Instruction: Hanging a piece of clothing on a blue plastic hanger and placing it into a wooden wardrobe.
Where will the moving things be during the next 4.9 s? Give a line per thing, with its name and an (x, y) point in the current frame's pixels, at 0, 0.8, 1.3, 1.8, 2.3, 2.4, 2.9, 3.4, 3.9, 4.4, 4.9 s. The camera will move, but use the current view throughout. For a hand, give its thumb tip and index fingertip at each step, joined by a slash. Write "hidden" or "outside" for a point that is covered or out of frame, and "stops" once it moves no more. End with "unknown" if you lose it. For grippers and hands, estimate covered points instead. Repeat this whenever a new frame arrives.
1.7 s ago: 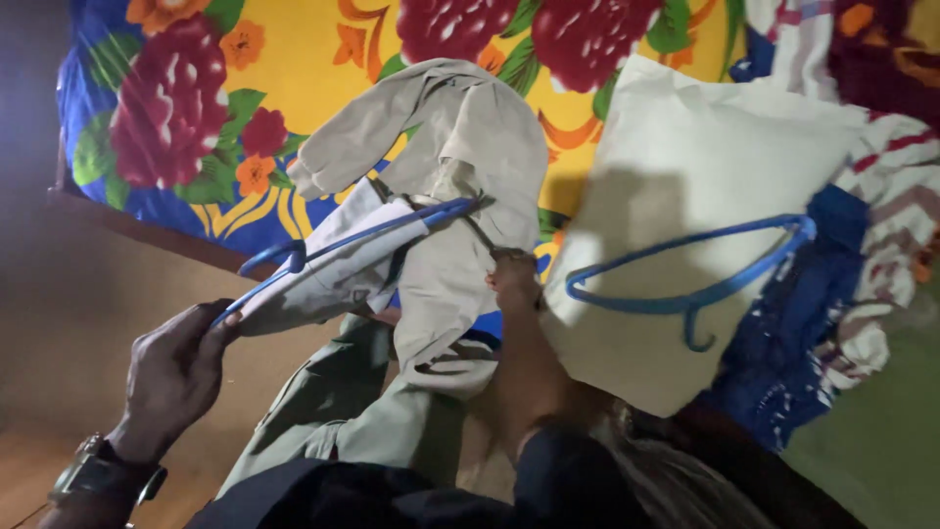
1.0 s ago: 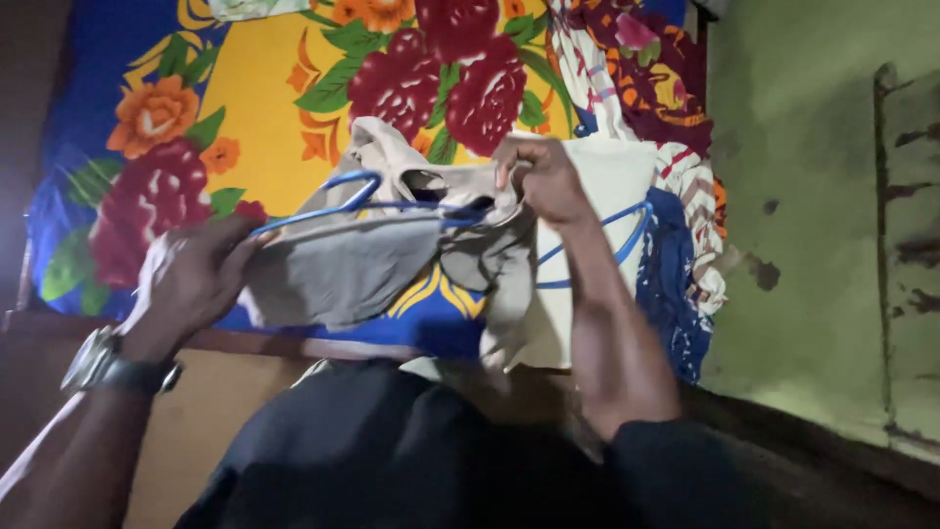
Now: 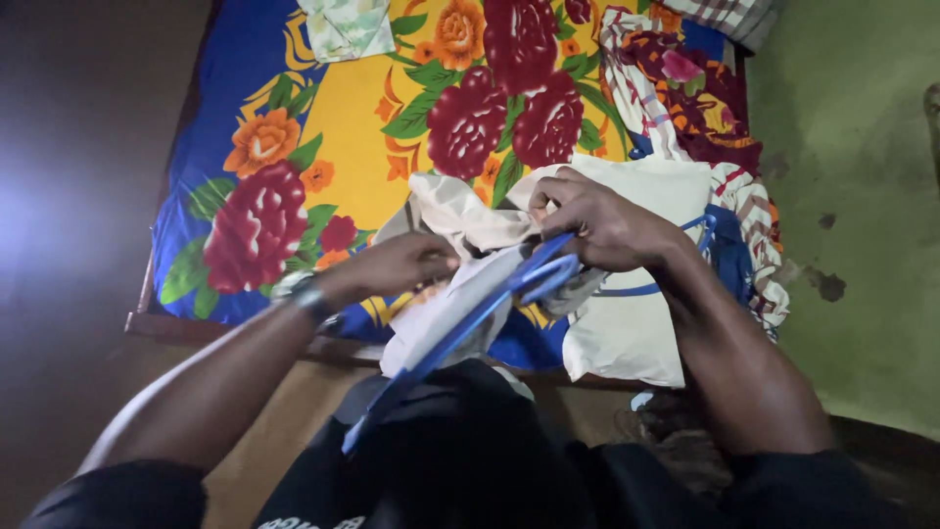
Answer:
beige jacket: (470, 223) (474, 226) (462, 239) (445, 218) (428, 198) (436, 191) (457, 191) (474, 148) (482, 177) (446, 221) (453, 207)
blue plastic hanger: (485, 306) (496, 333) (517, 315) (523, 249) (520, 191) (521, 194) (570, 174) (627, 136) (665, 134) (621, 168) (607, 143)
folded grey garment: (448, 316) (452, 320) (459, 320) (468, 303) (491, 267) (496, 275) (519, 262) (530, 236) (580, 244) (577, 255) (543, 257)
left hand: (453, 270)/(453, 275) (440, 193)/(446, 184) (380, 200)/(382, 182) (373, 176)/(358, 156) (461, 210)/(446, 200) (480, 226)/(463, 218) (435, 263)/(419, 247) (424, 246)/(405, 226) (412, 274)/(419, 265) (444, 369)/(444, 369) (422, 326)/(402, 322)
right hand: (548, 261)/(537, 248) (564, 294)/(551, 276) (593, 288)/(580, 269) (614, 261)/(601, 247) (559, 239)/(566, 243) (549, 241)/(561, 244) (586, 227)/(589, 237) (626, 215)/(624, 221) (686, 205)/(689, 208) (661, 225)/(664, 210) (652, 212)/(667, 191)

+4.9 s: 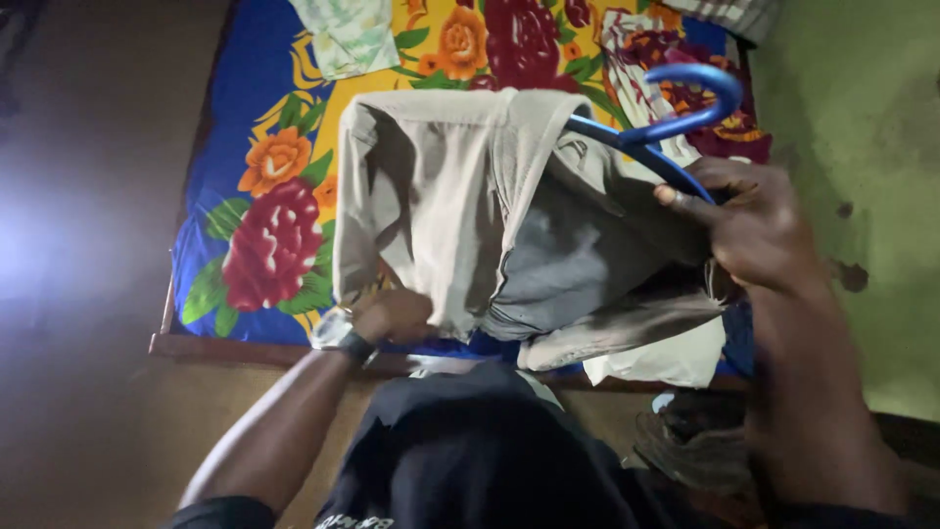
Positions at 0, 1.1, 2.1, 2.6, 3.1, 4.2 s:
beige jacket: (470, 213) (479, 223) (471, 186) (499, 207) (510, 243) (493, 289)
blue plastic hanger: (624, 141) (560, 141) (534, 43) (568, 107) (524, 92) (599, 251)
folded grey garment: (566, 257) (541, 255) (493, 176) (524, 161) (485, 181) hidden
left hand: (443, 334)/(422, 331) (468, 141)/(441, 137) (446, 79)/(416, 70) (448, 128)/(420, 116) (438, 118)/(419, 77) (406, 276)/(411, 260)
right hand: (674, 207)/(688, 185) (672, 198)/(701, 164) (533, 193)/(533, 188) (649, 145)/(669, 112) (561, 129)/(579, 112) (612, 279)/(604, 252)

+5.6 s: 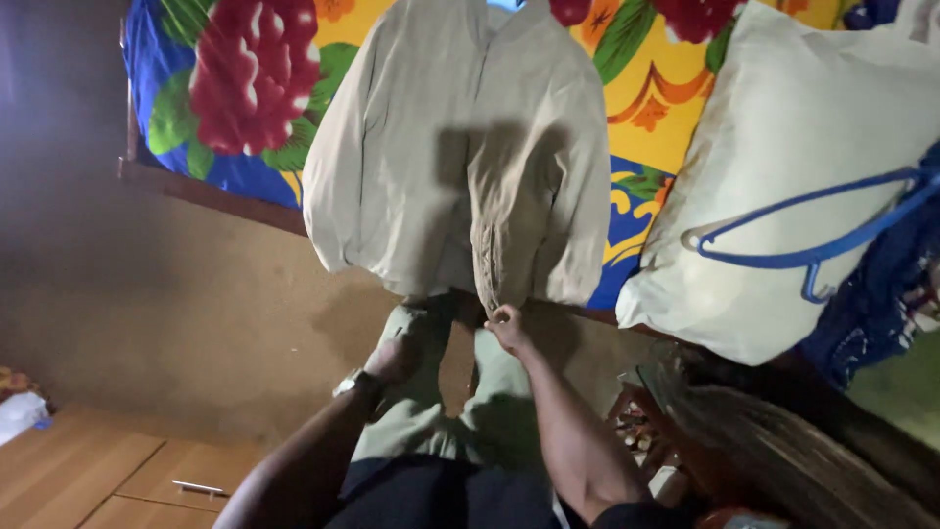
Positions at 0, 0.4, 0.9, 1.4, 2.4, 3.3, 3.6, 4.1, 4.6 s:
beige jacket: (458, 154) (453, 162) (461, 178) (464, 180) (466, 165) (458, 151) (461, 147) (499, 206) (620, 285)
blue plastic hanger: (502, 4) hidden hidden hidden hidden outside outside (498, 46) (746, 178)
folded grey garment: hidden (453, 246) (453, 246) hidden hidden (491, 22) (475, 23) (460, 104) (570, 143)
left hand: (420, 344)/(426, 342) (452, 326)/(456, 319) (471, 295)/(470, 286) (445, 296)/(463, 291) (417, 313)/(402, 313) (453, 342)/(451, 344) (450, 354)/(446, 355) (400, 208)/(395, 194) (466, 164)/(446, 98)
right hand: (482, 322)/(490, 316) (470, 311)/(476, 285) (507, 304)/(494, 298) (505, 303)/(488, 302) (601, 278)/(615, 277) (551, 51)/(570, 46) (547, 46)/(566, 47) (610, 109)/(604, 108) (898, 216)/(923, 168)

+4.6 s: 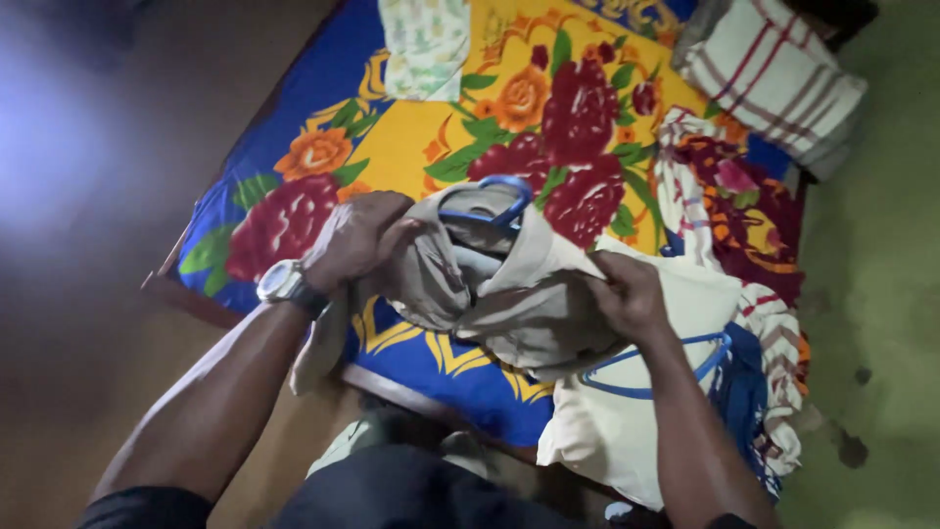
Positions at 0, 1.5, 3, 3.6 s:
beige jacket: (477, 294) (473, 322) outside outside
blue plastic hanger: (492, 220) (550, 199) outside outside
folded grey garment: (473, 264) (505, 267) (17, 325) outside
left hand: (414, 223)/(410, 203) (354, 220)/(346, 185) outside unknown
right hand: (589, 277)/(590, 257) (578, 178)/(602, 199) outside outside

